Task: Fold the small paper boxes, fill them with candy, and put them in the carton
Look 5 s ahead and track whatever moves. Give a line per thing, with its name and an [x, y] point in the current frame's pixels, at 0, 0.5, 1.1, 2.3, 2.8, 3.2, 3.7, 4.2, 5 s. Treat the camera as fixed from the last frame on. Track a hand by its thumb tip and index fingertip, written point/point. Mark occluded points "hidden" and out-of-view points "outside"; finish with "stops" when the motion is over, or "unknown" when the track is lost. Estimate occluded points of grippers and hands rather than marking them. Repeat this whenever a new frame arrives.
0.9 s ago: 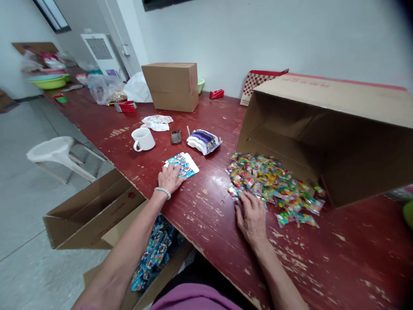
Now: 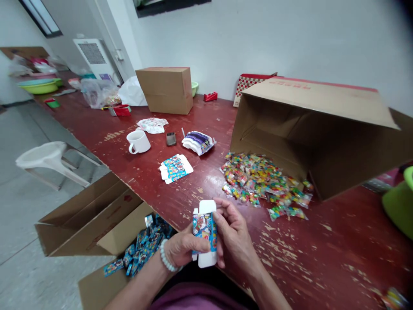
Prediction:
small blue printed paper box: [205, 232] [208, 223] [211, 216] [207, 238] [209, 238] [207, 240] [209, 236] [209, 217] [208, 212]
clear packet of colorful candy: hidden hidden hidden hidden hidden hidden hidden [238, 193] [225, 213]
left hand: [211, 249]/[220, 249] [222, 230]/[220, 233] [215, 225]/[203, 194] [210, 217]/[207, 223] [210, 219]/[207, 211] [204, 210]/[217, 214] [207, 211]/[216, 206] [210, 204]/[210, 197] [205, 212]/[196, 204]

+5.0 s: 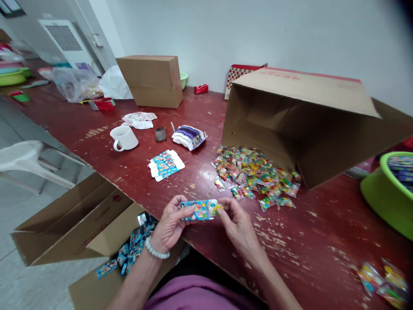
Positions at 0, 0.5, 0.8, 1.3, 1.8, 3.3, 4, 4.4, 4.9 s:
small blue printed paper box: [197, 210] [210, 230] [208, 228] [203, 225] [201, 229] [198, 228] hidden hidden hidden
small blue printed paper box: [166, 164] [166, 164] [166, 164] [166, 164] [166, 164] [166, 164] [166, 164] [166, 164] [181, 192]
left hand: [195, 209]/[186, 201] [214, 240]/[217, 222] [216, 233]/[218, 218] [203, 204]/[210, 208] [202, 208]/[208, 209] [196, 206]/[204, 204] [159, 180]/[156, 170] [169, 171]/[160, 164] [178, 193]/[172, 192]
right hand: [218, 209]/[216, 205] [226, 209]/[222, 200] [220, 218]/[214, 212] [220, 215]/[219, 209] [210, 215]/[210, 208] [202, 238]/[198, 208] [219, 203]/[219, 192] [219, 203]/[217, 192] [214, 205]/[215, 196]

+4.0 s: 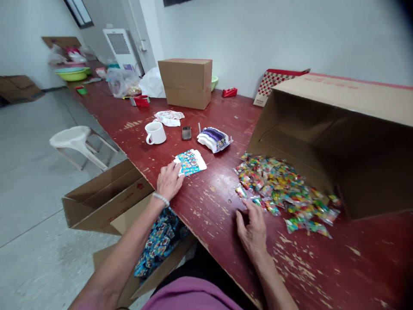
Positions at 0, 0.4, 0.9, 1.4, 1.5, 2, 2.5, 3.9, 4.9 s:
small blue printed paper box: [190, 163] [192, 162] [205, 191] [224, 247] [221, 244] [229, 223] [225, 241] [219, 244] [221, 240]
left hand: [184, 176]/[183, 166] [193, 168]/[185, 161] [203, 192]/[196, 190] [231, 270]/[238, 272] [234, 263]/[236, 263] [234, 236]/[231, 221] [232, 230]/[227, 219] [218, 215]/[233, 217] [221, 208]/[234, 214]
right hand: [241, 211]/[243, 200] [242, 211]/[241, 199] [237, 212]/[238, 203] [234, 228]/[231, 209] [233, 230]/[232, 208] [237, 223]/[233, 216] [237, 225]/[233, 224] [227, 228]/[229, 230] [230, 227]/[222, 224]

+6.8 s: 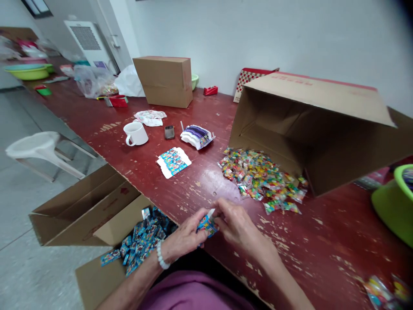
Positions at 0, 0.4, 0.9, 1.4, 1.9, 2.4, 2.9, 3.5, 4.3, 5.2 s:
small blue printed paper box: [206, 227] [204, 227] [203, 226] [204, 229] [204, 229] [196, 224] [149, 214] hidden hidden hidden
small blue printed paper box: [174, 161] [174, 161] [174, 161] [174, 161] [174, 161] [174, 161] [174, 161] [174, 160] [200, 234] [211, 214]
left hand: [210, 237]/[218, 217] [213, 231]/[217, 212] [207, 206]/[210, 206] [204, 203]/[213, 201] [202, 202]/[216, 204] [198, 202]/[205, 200] [159, 207]/[160, 199] [177, 169]/[171, 163] [202, 250]/[211, 250] [217, 217]/[208, 196]
right hand: [220, 221]/[213, 218] [217, 215]/[214, 204] [215, 218]/[210, 218] [214, 216]/[212, 218] [211, 212]/[212, 218] [198, 240]/[199, 206] [202, 219]/[205, 199] [213, 211]/[209, 204] [209, 214]/[204, 210] [220, 206]/[222, 194]

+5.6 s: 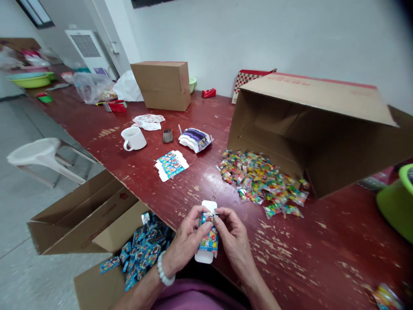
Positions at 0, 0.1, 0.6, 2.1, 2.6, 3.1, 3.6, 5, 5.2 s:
small blue printed paper box: [208, 233] [207, 238] [208, 238] [205, 223] [199, 220] [207, 240] [209, 237] [199, 243] [203, 243]
clear packet of colorful candy: hidden hidden hidden [240, 193] [221, 217] [219, 221] hidden hidden hidden
left hand: [212, 224]/[211, 214] [212, 223]/[213, 218] [212, 223]/[207, 206] [209, 217]/[205, 205] [200, 220]/[198, 207] [213, 250]/[218, 229] [217, 240]/[220, 228] [205, 215]/[214, 212] [205, 213]/[217, 211]
right hand: [216, 217]/[214, 214] [217, 218]/[214, 221] [217, 218]/[216, 218] [243, 197]/[241, 190] [225, 216]/[221, 210] [227, 216]/[225, 216] [221, 223]/[216, 217] [210, 231]/[207, 231] [209, 224]/[210, 227]

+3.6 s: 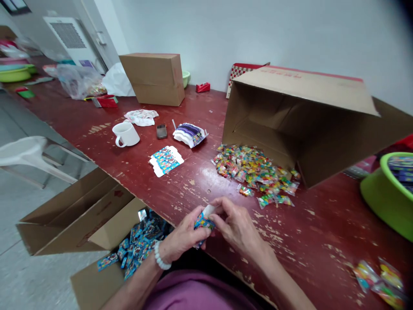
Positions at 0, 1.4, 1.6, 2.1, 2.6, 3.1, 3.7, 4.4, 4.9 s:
small blue printed paper box: [203, 226] [195, 233] [199, 233] [194, 233] [158, 221] hidden hidden hidden hidden
small blue printed paper box: [166, 160] [166, 160] [166, 160] [166, 160] [166, 160] [167, 160] [168, 168] [199, 232] [202, 213]
left hand: [212, 230]/[215, 218] [200, 207]/[209, 204] [200, 205]/[212, 204] [200, 211]/[207, 205] [160, 209]/[166, 205] [170, 171]/[166, 164] [174, 173]/[168, 169] [208, 251]/[213, 249] [211, 224]/[209, 217]
right hand: [215, 214]/[211, 208] [205, 222]/[202, 222] [204, 215]/[205, 218] [196, 233]/[197, 221] [187, 234]/[197, 200] [209, 214]/[206, 208] [209, 211]/[208, 206] [207, 215]/[206, 197] [210, 212]/[205, 212]

